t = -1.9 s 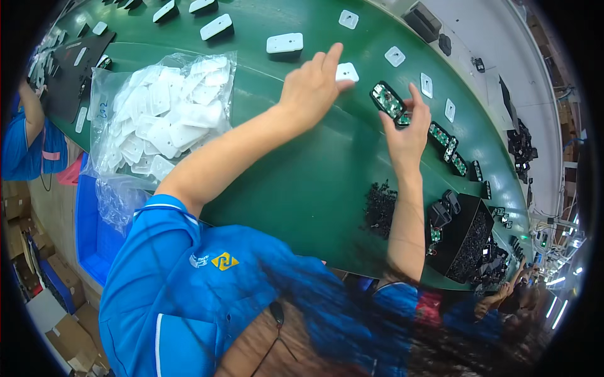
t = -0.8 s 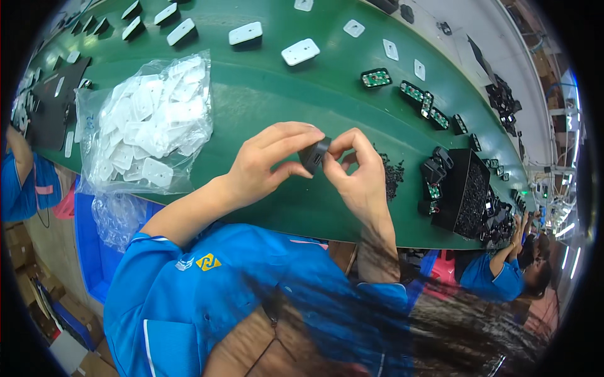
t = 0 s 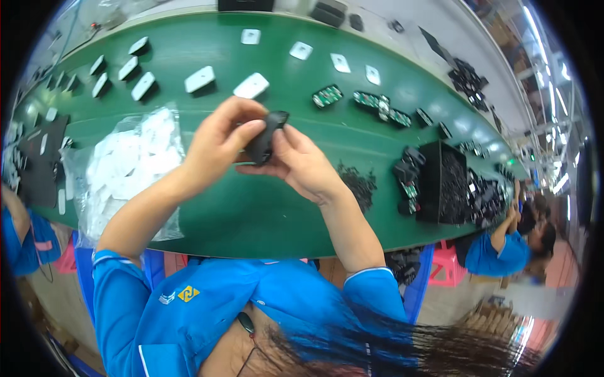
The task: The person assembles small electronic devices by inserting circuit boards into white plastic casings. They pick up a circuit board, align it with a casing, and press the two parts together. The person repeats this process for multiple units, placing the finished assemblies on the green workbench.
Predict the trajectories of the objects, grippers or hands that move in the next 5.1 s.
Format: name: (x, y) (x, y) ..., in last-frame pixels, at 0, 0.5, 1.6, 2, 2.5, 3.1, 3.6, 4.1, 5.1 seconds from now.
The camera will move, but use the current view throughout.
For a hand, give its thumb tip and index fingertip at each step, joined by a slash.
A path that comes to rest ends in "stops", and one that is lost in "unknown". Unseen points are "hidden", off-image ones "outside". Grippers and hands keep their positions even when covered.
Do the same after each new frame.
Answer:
black housing with circuit board: (266, 138) (289, 39) (235, 34) (234, 34) (229, 37) (230, 36) (232, 24) (220, 36) (215, 31)
black housing with circuit board: (327, 96) (327, 96) (327, 96) (327, 96) (327, 96) (327, 96) (327, 96) (327, 96) (291, 79)
white plastic cover: (250, 36) (251, 34) (243, 47) (241, 46) hidden hidden (236, 32) (218, 32) (212, 25)
white plastic cover: (301, 51) (301, 51) (301, 51) (301, 51) (301, 51) (301, 51) (301, 51) (301, 51) (288, 49)
left hand: (256, 125)/(262, 114) (262, 40)/(236, 35) (228, 45)/(245, 37) (217, 49)/(241, 40) (210, 52)/(237, 41) (215, 51)/(233, 39) (236, 35)/(234, 27) (216, 36)/(204, 42) (278, 59)/(281, 47)
right hand: (278, 128)/(250, 122) (291, 54)/(300, 42) (254, 42)/(253, 32) (254, 42)/(250, 31) (247, 42)/(243, 34) (244, 43)/(240, 35) (244, 22)/(246, 26) (314, 35)/(313, 34) (300, 88)/(297, 69)

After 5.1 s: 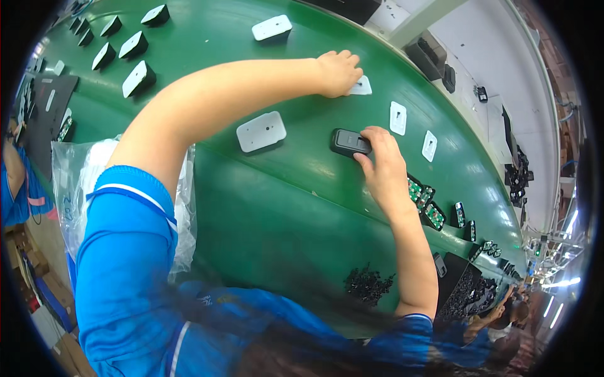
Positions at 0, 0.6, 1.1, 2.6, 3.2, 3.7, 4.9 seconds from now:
black housing with circuit board: (351, 143) (354, 96) (343, 97) (340, 91) stops
black housing with circuit board: (413, 190) hidden hidden (400, 177) (377, 210) (378, 193) (359, 148)
white plastic cover: (360, 86) (339, 99) hidden (342, 79) stops
white plastic cover: (397, 118) (397, 118) (397, 118) (397, 118) (391, 134) (386, 149) hidden
left hand: (343, 93)/(352, 77) (325, 82)/(349, 82) (308, 82)/(340, 85) (344, 52)/(332, 32) (390, 113)/(388, 99) (351, 131)/(366, 124) (315, 131)/(349, 128)
right hand: (358, 156)/(364, 131) (356, 103)/(362, 86) (349, 105)/(352, 89) (391, 187)/(401, 160) (376, 198)/(383, 193) (364, 188)/(377, 169) (360, 142)/(364, 126)

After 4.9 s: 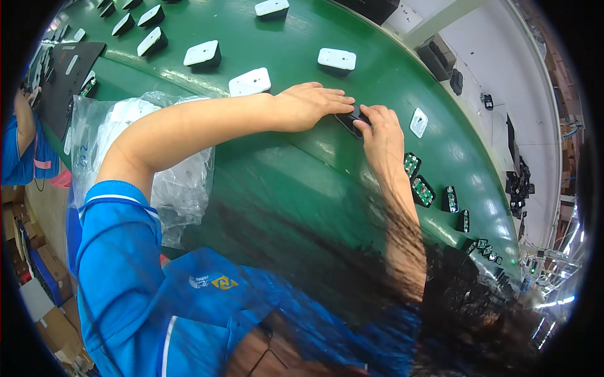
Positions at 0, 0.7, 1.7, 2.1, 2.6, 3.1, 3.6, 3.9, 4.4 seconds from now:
black housing with circuit board: (355, 121) (362, 121) (344, 115) stops
black housing with circuit board: (411, 166) hidden (403, 162) (384, 197) (382, 211) (422, 134) (408, 128) (404, 127) (411, 113)
white plastic cover: hidden hidden (350, 110) (373, 115) stops
white plastic cover: (418, 123) (418, 123) (418, 123) (418, 123) (417, 122) (405, 133) (398, 132) (402, 126) (408, 118)
left hand: (318, 109)/(349, 109) (340, 119)/(356, 103) (334, 96)/(318, 95) (394, 107)/(380, 80) (400, 127)/(406, 113) (387, 114)/(416, 113) (370, 115)/(400, 115) (373, 118)/(397, 115) (400, 116)/(401, 103)
right hand: (358, 122)/(363, 108) (367, 111)/(368, 103) (394, 148)/(412, 147) (382, 201)/(392, 178) (378, 222)/(390, 205) (418, 140)/(426, 124) (407, 132)/(411, 115) (403, 133)/(406, 117) (411, 111)/(410, 103)

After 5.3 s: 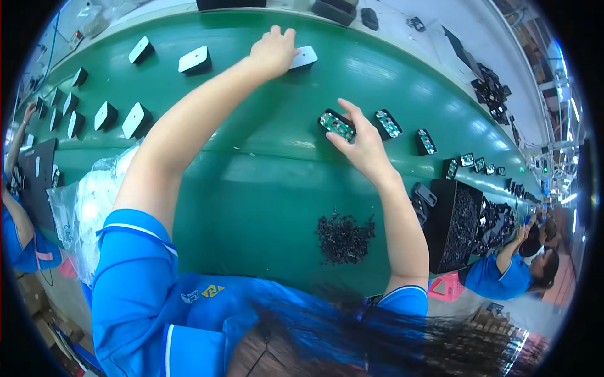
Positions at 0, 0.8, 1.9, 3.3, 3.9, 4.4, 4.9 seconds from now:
black housing with circuit board: (337, 125) (280, 263) (256, 277) (306, 200) (298, 196) stops
white plastic cover: hidden hidden hidden hidden hidden (102, 204) (269, 263)
left hand: (300, 52)/(290, 35) (263, 267)/(279, 241) (255, 288)/(248, 266) (158, 219)/(160, 203) (113, 191)/(100, 176) (106, 211)/(95, 193) (259, 258)/(267, 247)
right hand: (332, 137)/(345, 103) (287, 267)/(293, 264) (270, 272)/(274, 270) (314, 183)/(316, 176) (313, 170)/(317, 159) (354, 205)/(360, 201) (351, 207)/(354, 205)

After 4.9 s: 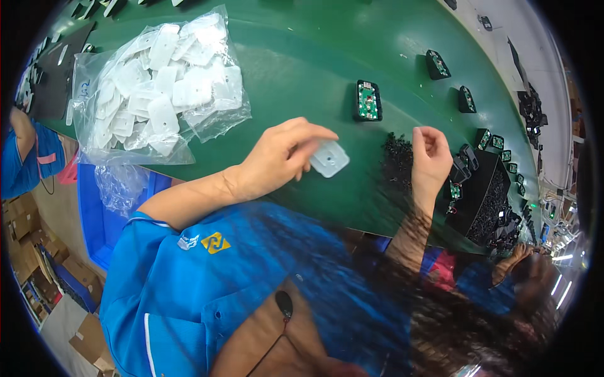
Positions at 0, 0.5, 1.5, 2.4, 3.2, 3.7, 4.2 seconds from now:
black housing with circuit board: (368, 101) (368, 101) (368, 101) (368, 101) (368, 101) (369, 103) (375, 115)
white plastic cover: (327, 157) (335, 166) (342, 143) (328, 129) (322, 142) (311, 108) (315, 106)
small black plastic pin: hidden (345, 151) (339, 155) hidden hidden (309, 102) hidden
left hand: (317, 148)/(331, 138) (335, 156)/(342, 147) (330, 173)/(333, 160) (309, 144)/(312, 133) (307, 146)/(311, 139) (304, 88)/(305, 82) (319, 129)/(315, 87)
right hand: (414, 131)/(416, 131) (347, 158)/(352, 150) (358, 126)/(367, 121) (321, 145)/(329, 144) (318, 147)/(331, 146) (358, 117)/(376, 98) (389, 103)/(398, 95)

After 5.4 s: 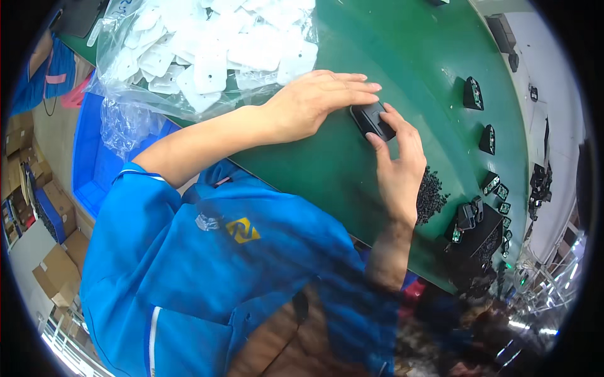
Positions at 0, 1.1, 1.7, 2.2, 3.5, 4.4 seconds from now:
black housing with circuit board: (373, 120) hidden (408, 26) stops
white plastic cover: (359, 123) (396, 27) (409, 20) stops
white plastic cover: hidden hidden hidden (237, 75) (378, 193) (397, 167)
left hand: (339, 104)/(373, 98) (393, 8)/(381, 10) outside (230, 87)/(241, 48) (390, 169)/(390, 167) (387, 171)/(391, 165)
right hand: (376, 136)/(386, 115) (467, 152)/(466, 147) (434, 177)/(439, 176) (446, 182)/(450, 178) (396, 174)/(404, 172) (393, 170)/(396, 176)

